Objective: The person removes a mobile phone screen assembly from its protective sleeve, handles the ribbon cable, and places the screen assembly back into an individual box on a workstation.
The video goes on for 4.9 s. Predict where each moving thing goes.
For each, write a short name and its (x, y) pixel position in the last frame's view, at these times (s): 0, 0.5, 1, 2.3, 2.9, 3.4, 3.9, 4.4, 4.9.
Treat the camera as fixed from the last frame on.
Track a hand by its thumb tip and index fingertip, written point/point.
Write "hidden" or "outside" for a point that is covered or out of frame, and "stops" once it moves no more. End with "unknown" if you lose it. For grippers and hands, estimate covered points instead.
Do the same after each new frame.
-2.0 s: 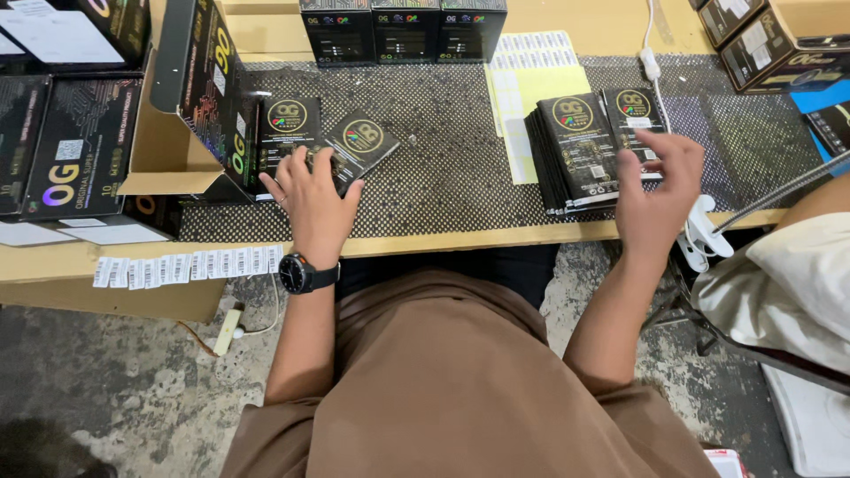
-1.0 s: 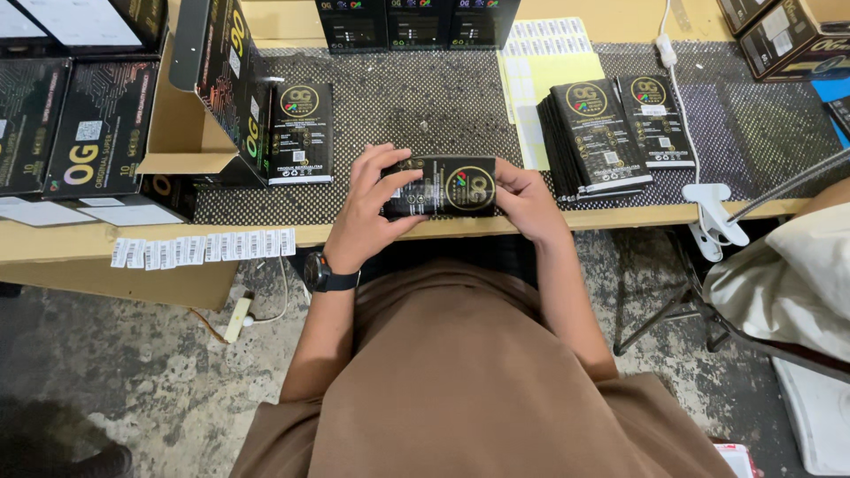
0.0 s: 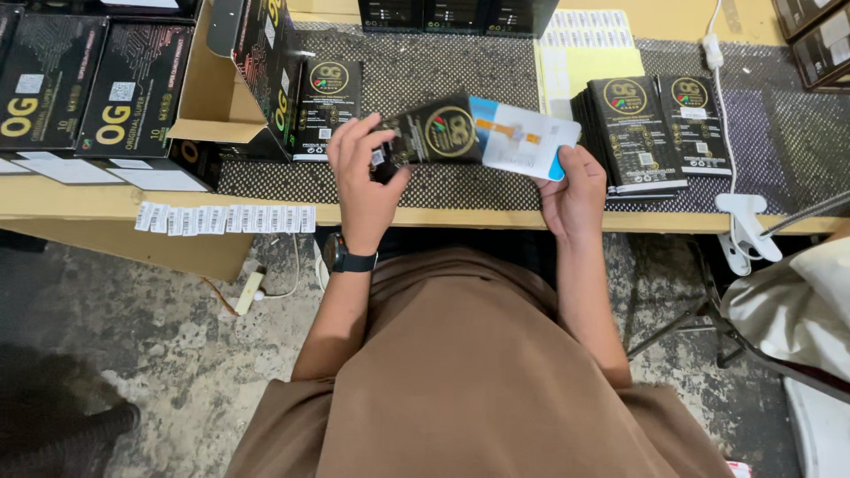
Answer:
black OG protective sleeve: (428, 137) (398, 127) (415, 139) (417, 183) stops
phone screen assembly with ribbon cable: (523, 138) (526, 116) (524, 118) (435, 96) (438, 114) stops
left hand: (411, 164)/(391, 135) (394, 147)/(371, 120) (431, 181)/(420, 159) (446, 155)/(441, 122) (452, 180)/(444, 142) (442, 170)/(439, 135) (444, 174)/(440, 139) (447, 177)/(445, 143) (442, 173)/(440, 133)
right hand: (562, 148)/(554, 144) (573, 147)/(570, 132) (571, 148)/(567, 131) (488, 166)/(456, 183) (452, 188)/(448, 189) (462, 180)/(449, 193) (444, 193)/(445, 186) (446, 190)/(446, 191) (461, 182)/(445, 188)

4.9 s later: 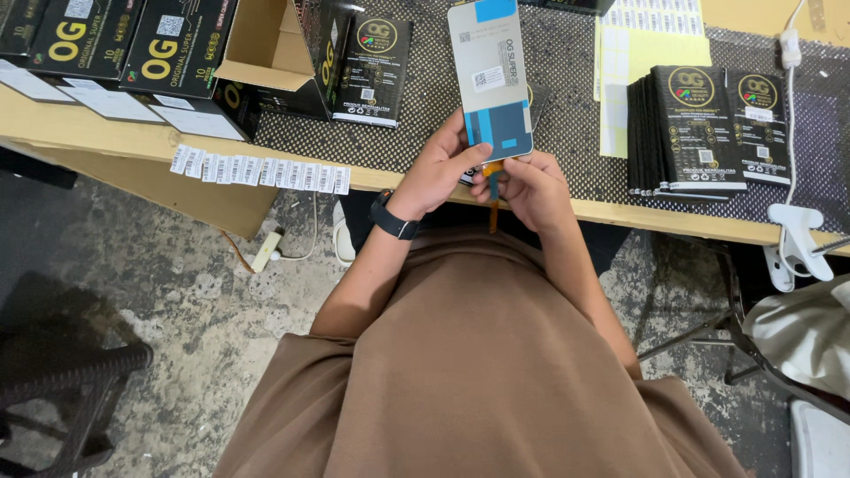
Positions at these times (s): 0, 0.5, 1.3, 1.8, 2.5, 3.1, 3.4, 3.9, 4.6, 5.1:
phone screen assembly with ribbon cable: (490, 80) (488, 79) (490, 78) (435, 61) (458, 64) (507, 86) (507, 87) (507, 91) (477, 80) (463, 71)
left hand: (488, 148)/(492, 105) (490, 146)/(493, 107) (491, 145)/(491, 97) (455, 110)/(448, 85) (468, 122)/(463, 85) (488, 148)/(499, 109) (491, 148)/(500, 107) (472, 130)/(483, 105) (472, 139)/(469, 94) (472, 131)/(462, 85)
right hand: (505, 160)/(487, 165) (501, 162)/(488, 163) (492, 167)/(488, 168) (490, 175)/(482, 175) (511, 219)/(503, 205) (501, 213)/(492, 184) (507, 208)/(500, 183) (508, 127)/(511, 117) (486, 127)/(538, 55) (464, 145)/(504, 78)

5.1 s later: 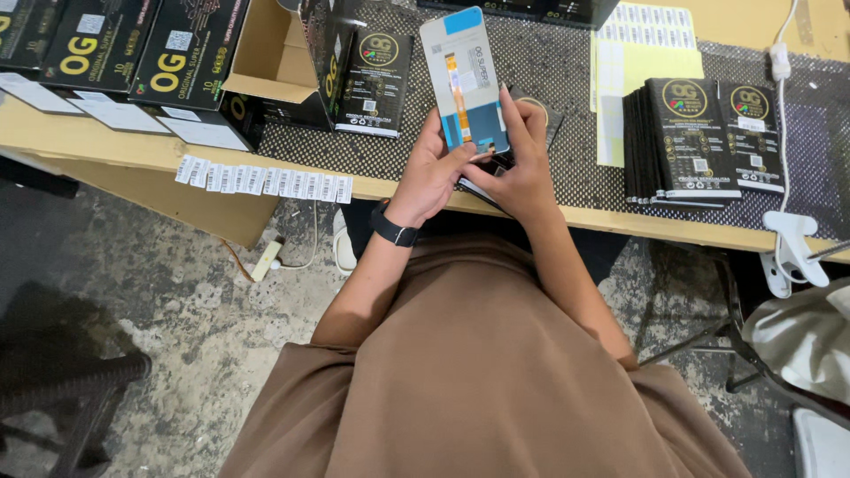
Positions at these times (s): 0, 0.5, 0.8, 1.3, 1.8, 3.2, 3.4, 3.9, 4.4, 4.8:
phone screen assembly with ribbon cable: (465, 84) (464, 86) (473, 90) (502, 114) (514, 130) (508, 114) (510, 122) (557, 107) (556, 116) (536, 138)
left hand: (474, 142)/(463, 97) (466, 143)/(456, 95) (468, 153)/(467, 103) (474, 170)/(477, 106) (477, 182)/(494, 115) (494, 174)/(494, 113) (510, 183)/(505, 111) (537, 189)/(561, 164) (553, 213)/(567, 208) (546, 172)/(553, 176)
right hand: (466, 155)/(505, 91) (482, 155)/(492, 113) (496, 157)/(487, 132) (518, 130)/(515, 103) (562, 103)/(554, 50) (500, 130)/(557, 65) (503, 132)/(555, 69) (548, 121)/(554, 72) (555, 134)/(552, 94) (534, 151)/(541, 90)

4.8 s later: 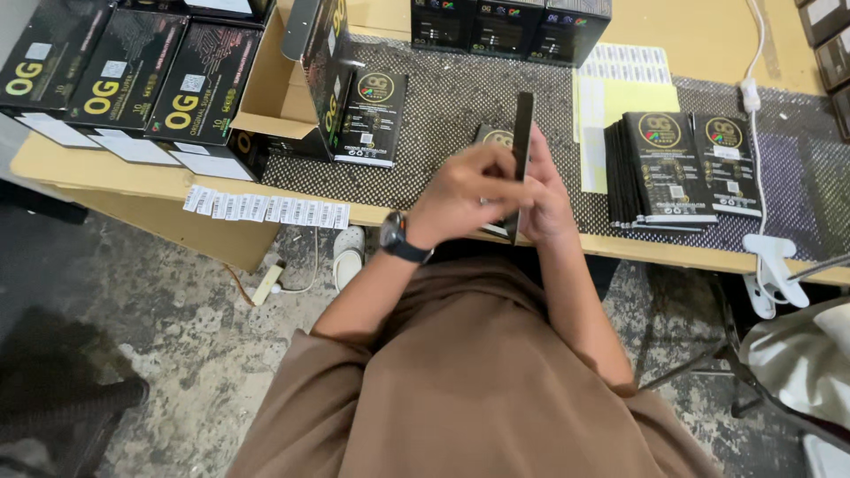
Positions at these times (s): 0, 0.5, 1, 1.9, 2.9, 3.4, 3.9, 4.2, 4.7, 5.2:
phone screen assembly with ribbon cable: (521, 165) (523, 170) (517, 175) (536, 153) (498, 130) (502, 135) (500, 138) (485, 133) (497, 132) (514, 158)
clear protective film with OG logo: hidden hidden hidden hidden (498, 130) (502, 135) (496, 138) (462, 154) (498, 202) (513, 207)
left hand: (529, 196)/(535, 199) (544, 120)/(552, 105) (539, 103)/(551, 85) (484, 199)/(503, 189) (443, 165)/(450, 159) (452, 176)/(450, 152) (463, 191)/(456, 158) (457, 176)/(449, 148) (457, 185)/(449, 149) (456, 191)/(454, 151)
right hand: (520, 177)/(526, 121) (523, 180)/(526, 117) (517, 178)/(532, 112) (518, 160)/(536, 140) (567, 140)/(568, 129) (573, 138)/(574, 135) (531, 130)/(527, 135) (467, 195)/(466, 196) (567, 220)/(564, 213) (587, 206)/(582, 204)

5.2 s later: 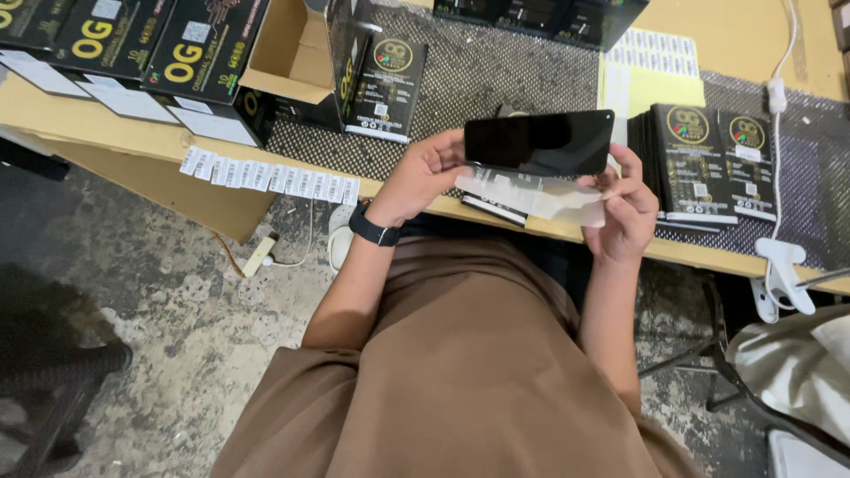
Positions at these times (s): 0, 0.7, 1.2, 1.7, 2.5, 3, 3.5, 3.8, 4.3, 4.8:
phone screen assembly with ribbon cable: (538, 143) (531, 144) (528, 146) (531, 150) (531, 148) (531, 148) (530, 150) (530, 153) (530, 159) (526, 171)
clear protective film with OG logo: (531, 195) (521, 193) (518, 193) (516, 197) (515, 194) (517, 191) (530, 150) (530, 154) (530, 160) (526, 167)
left hand: (473, 174)/(475, 131) (468, 164)/(464, 117) (468, 162)/(463, 115) (469, 161)/(466, 113) (467, 161)/(463, 116) (468, 161)/(464, 117) (464, 161)/(463, 117) (463, 163)/(463, 120) (461, 163)/(466, 123) (466, 173)/(475, 133)
right hand: (608, 200)/(602, 198) (590, 201)/(588, 198) (586, 201)/(584, 198) (586, 201)/(585, 200) (587, 207)/(586, 203) (587, 203)/(585, 201) (602, 186)/(608, 176) (596, 185)/(609, 174) (590, 192)/(593, 188) (593, 190)/(593, 190)

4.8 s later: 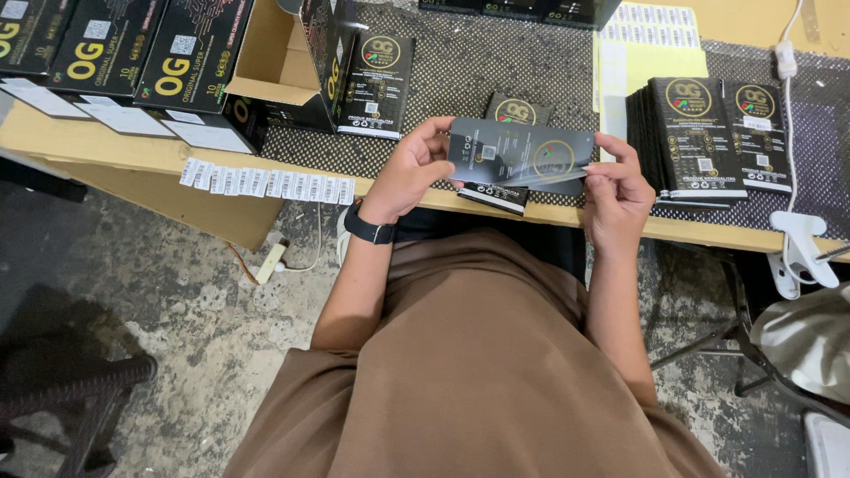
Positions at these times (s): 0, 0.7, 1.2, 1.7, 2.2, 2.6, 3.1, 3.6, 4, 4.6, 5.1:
phone screen assembly with ribbon cable: (519, 157) (521, 169) (530, 172) (537, 174) (530, 178) (528, 178) (517, 144) (506, 125) (510, 88) (521, 92) (533, 102)
clear protective film with OG logo: (519, 153) (521, 162) (531, 155) (538, 155) (534, 158) (534, 181) (518, 144) (508, 124) (512, 85) (522, 90) (533, 102)
left hand: (458, 164)/(465, 122) (454, 145)/(464, 140) (460, 151)/(468, 141) (466, 160)/(475, 149) (471, 165)/(472, 162) (468, 164)/(470, 161) (457, 153)/(460, 139) (462, 155)/(459, 140) (472, 143)/(462, 125) (491, 157)/(477, 131) (497, 165)/(487, 133)
right hand: (590, 171)/(590, 171) (596, 168)/(596, 169) (608, 160)/(608, 166) (618, 135)/(620, 142) (624, 139)/(624, 146) (612, 198)/(611, 205) (558, 205)/(573, 161) (526, 177)/(536, 124) (559, 146)/(556, 117) (507, 162)/(518, 135) (505, 154)/(506, 145)

